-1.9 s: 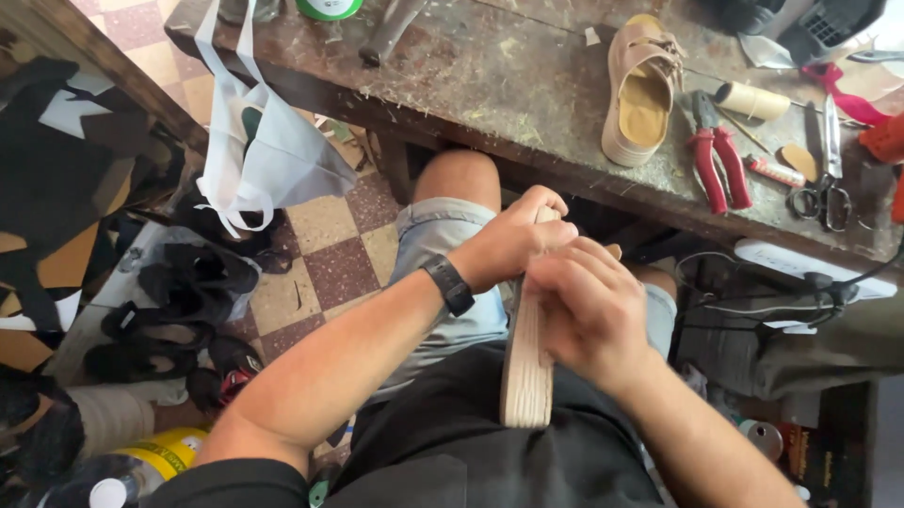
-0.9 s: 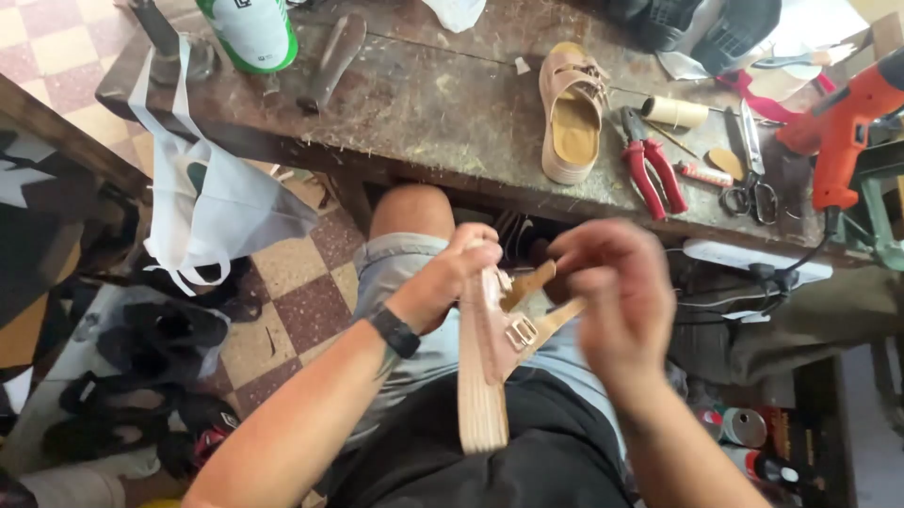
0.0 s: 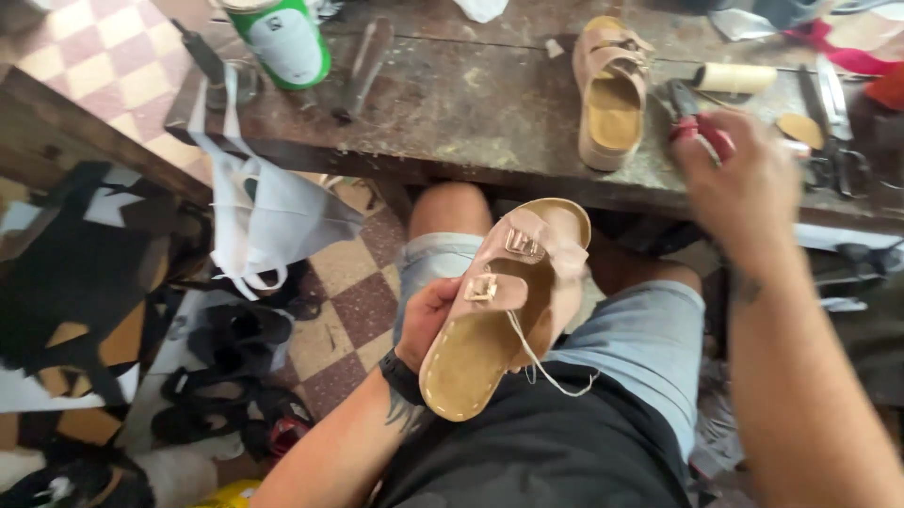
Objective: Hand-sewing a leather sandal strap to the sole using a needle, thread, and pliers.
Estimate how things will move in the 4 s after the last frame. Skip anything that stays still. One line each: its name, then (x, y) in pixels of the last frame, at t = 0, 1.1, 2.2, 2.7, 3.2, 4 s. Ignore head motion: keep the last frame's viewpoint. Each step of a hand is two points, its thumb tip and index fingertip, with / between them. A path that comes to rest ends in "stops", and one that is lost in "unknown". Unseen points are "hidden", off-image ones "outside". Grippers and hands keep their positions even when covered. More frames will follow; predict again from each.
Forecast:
pink buckled platform sandal: (506, 308) (458, 253) (441, 210) (264, 136) (243, 171) (223, 155)
red-handled pliers: (696, 130) (748, 187) (528, 342) (550, 365) (747, 156) (716, 157)
needle with cream thread: (548, 373) (544, 283) (491, 274) (411, 230) (445, 261) (477, 290)
left hand: (469, 290)/(492, 287) (462, 285)/(392, 192) (476, 264)/(358, 185) (327, 186)/(150, 127) (361, 215)/(272, 117) (292, 178)/(121, 145)
right hand: (681, 146)/(691, 136) (728, 213)/(720, 189) (549, 399)/(539, 386) (586, 414)/(537, 374) (735, 206)/(754, 191) (648, 365)/(631, 365)

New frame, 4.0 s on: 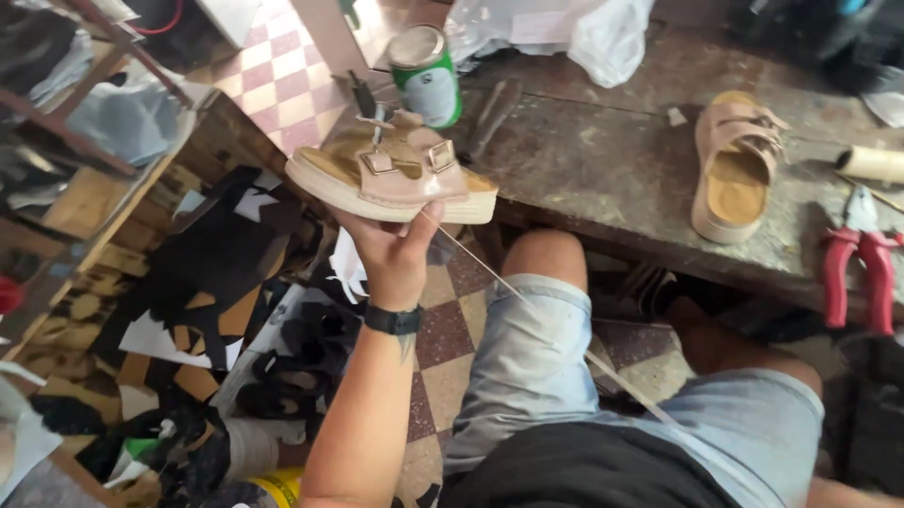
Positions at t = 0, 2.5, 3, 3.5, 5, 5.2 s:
pink buckled platform sandal: (393, 181) (417, 188) (591, 158) (593, 171) (615, 176) (615, 176)
needle with cream thread: (558, 336) hidden hidden (618, 291) (694, 358) (688, 357)
left hand: (440, 205)/(325, 164) (450, 215)/(377, 159) (617, 190)/(565, 152) (558, 219)/(520, 179) (653, 361)/(678, 265) (643, 344)/(677, 310)

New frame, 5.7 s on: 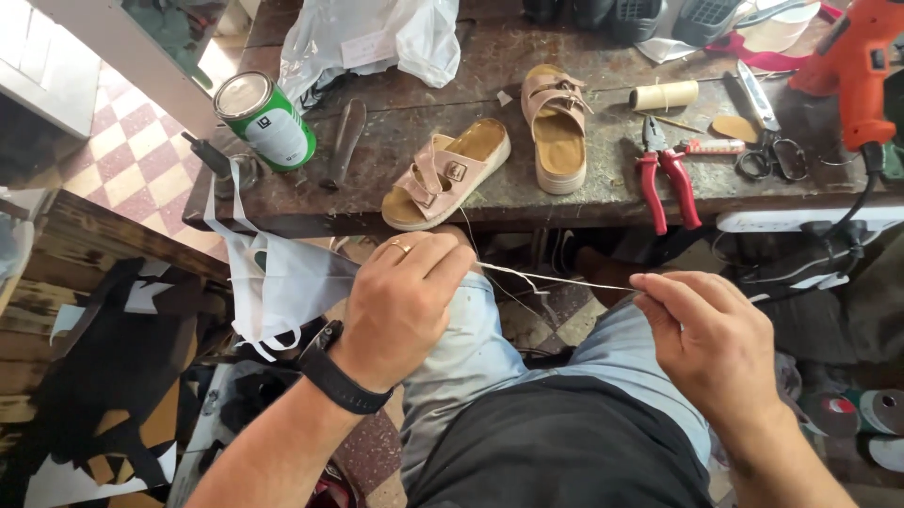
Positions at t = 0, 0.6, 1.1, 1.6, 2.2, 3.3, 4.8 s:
needle with cream thread: (551, 279) (536, 262) (506, 276) (496, 278) (479, 255) (478, 267) (484, 253)
left hand: (435, 267)/(465, 259) (461, 293)/(510, 285) (447, 263)/(479, 267) (417, 244)/(446, 245) (454, 254)/(470, 258) (455, 277)/(469, 267) (433, 281)/(449, 269)
right hand: (644, 293)/(638, 282) (577, 237)/(567, 231) (543, 264)/(540, 235) (554, 316)/(539, 314) (526, 273)/(501, 251) (495, 262)/(487, 263) (524, 246)/(517, 240)

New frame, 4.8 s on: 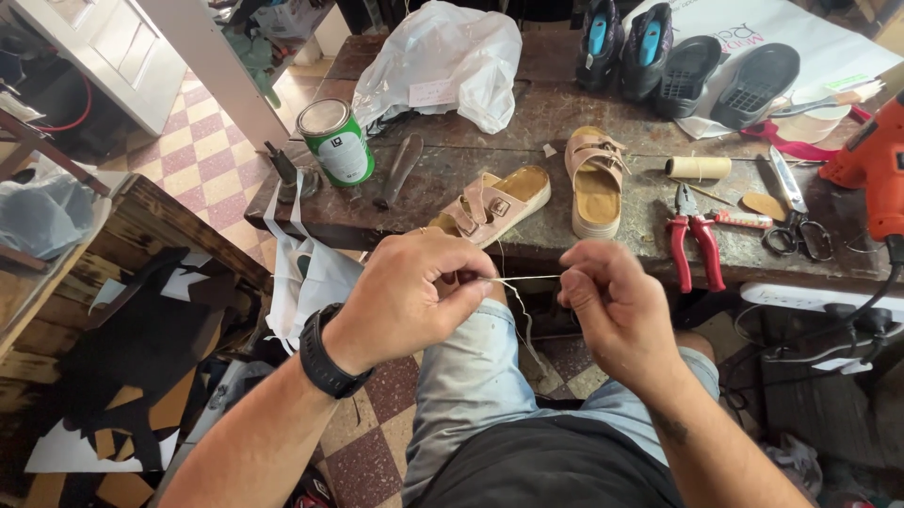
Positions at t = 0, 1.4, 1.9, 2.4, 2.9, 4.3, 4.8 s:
needle with cream thread: (523, 279) (519, 304) (533, 308) (554, 318) (537, 328) hidden outside
left hand: (485, 287)/(503, 278) (496, 289)/(514, 267) (499, 287)/(514, 275) (469, 280)/(512, 272) (514, 287)/(533, 293) (561, 383)/(573, 365) unknown
right hand: (566, 272)/(561, 266) (548, 324)/(541, 311) (551, 318)/(536, 317) (607, 374)/(587, 377) (603, 430)/(602, 358) (548, 399)/(532, 367) outside

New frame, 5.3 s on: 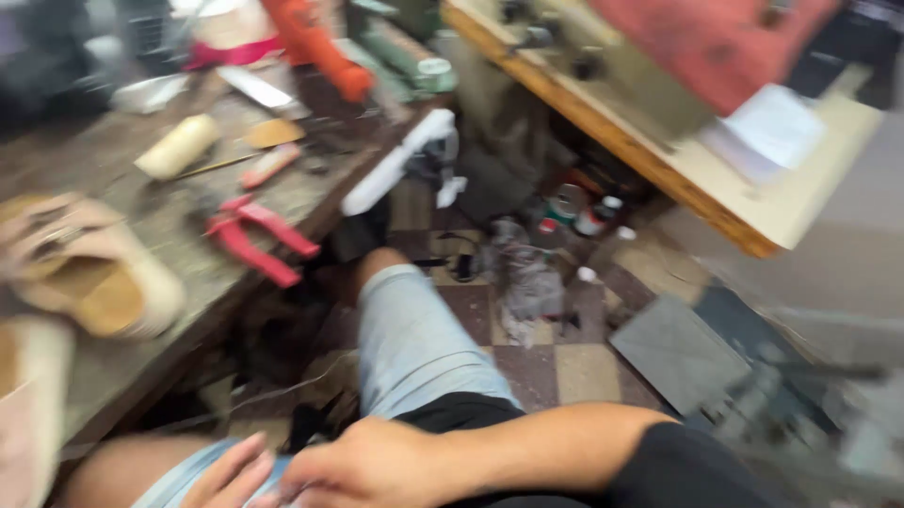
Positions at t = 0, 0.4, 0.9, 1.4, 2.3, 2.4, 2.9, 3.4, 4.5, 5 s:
pink buckled platform sandal: (25, 416) (25, 416) outside outside outside outside outside outside (55, 444) (38, 435)
needle with cream thread: (268, 392) (349, 390) (182, 455) (31, 467) (47, 490) (55, 488) (75, 482) (89, 475) (187, 492) (212, 435)
right hand: (312, 495)/(295, 489) (382, 407)/(371, 407) (275, 415)/(274, 421) outside (92, 444)/(69, 424) (103, 461)/(91, 459) (108, 466)/(90, 477) (116, 461)/(104, 465) (171, 448)/(174, 445) (196, 395)/(181, 403)

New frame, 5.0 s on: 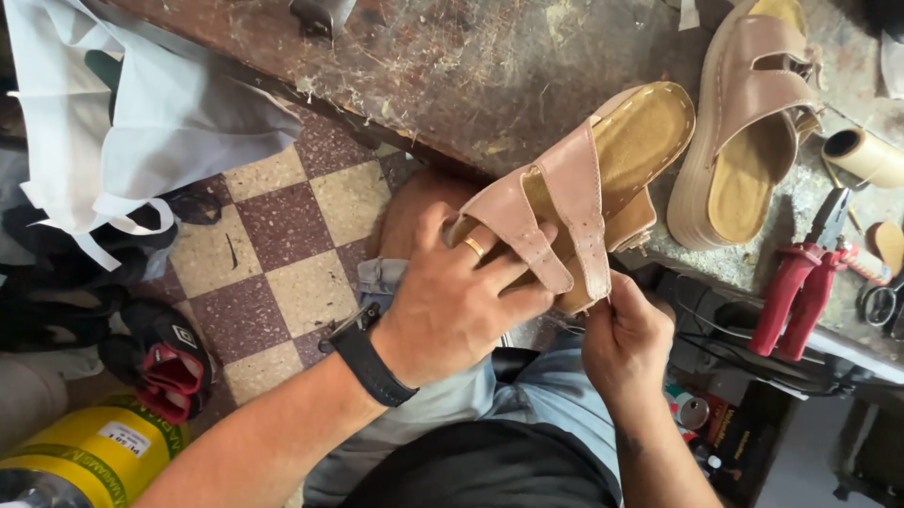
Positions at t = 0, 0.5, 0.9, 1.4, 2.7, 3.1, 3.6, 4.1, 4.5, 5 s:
pink buckled platform sandal: (576, 190) (571, 194) (567, 187) (564, 188) (562, 185) (554, 179) (595, 158) (605, 158) (599, 164) (584, 168)
needle with cream thread: (565, 323) (566, 324) (560, 323) (561, 326) (585, 313) (598, 268) (578, 246) (578, 244) (575, 248) (550, 273)
left hand: (543, 289)/(547, 299) (529, 282)/(557, 284) (539, 284)/(557, 284) (540, 286)/(549, 278) (538, 275)/(538, 275) (548, 246)/(553, 252) (557, 229)/(508, 256) (567, 230)/(516, 252) (570, 248)/(529, 264) (529, 261)/(569, 226)
right hand: (607, 295)/(588, 277) (595, 284)/(584, 272) (590, 269)/(578, 290) (588, 289)/(583, 301) (615, 273)/(604, 286) (613, 287)/(603, 279) (600, 278)/(587, 267) (599, 272)/(587, 262) (596, 275)/(584, 265) (570, 277)/(560, 272)

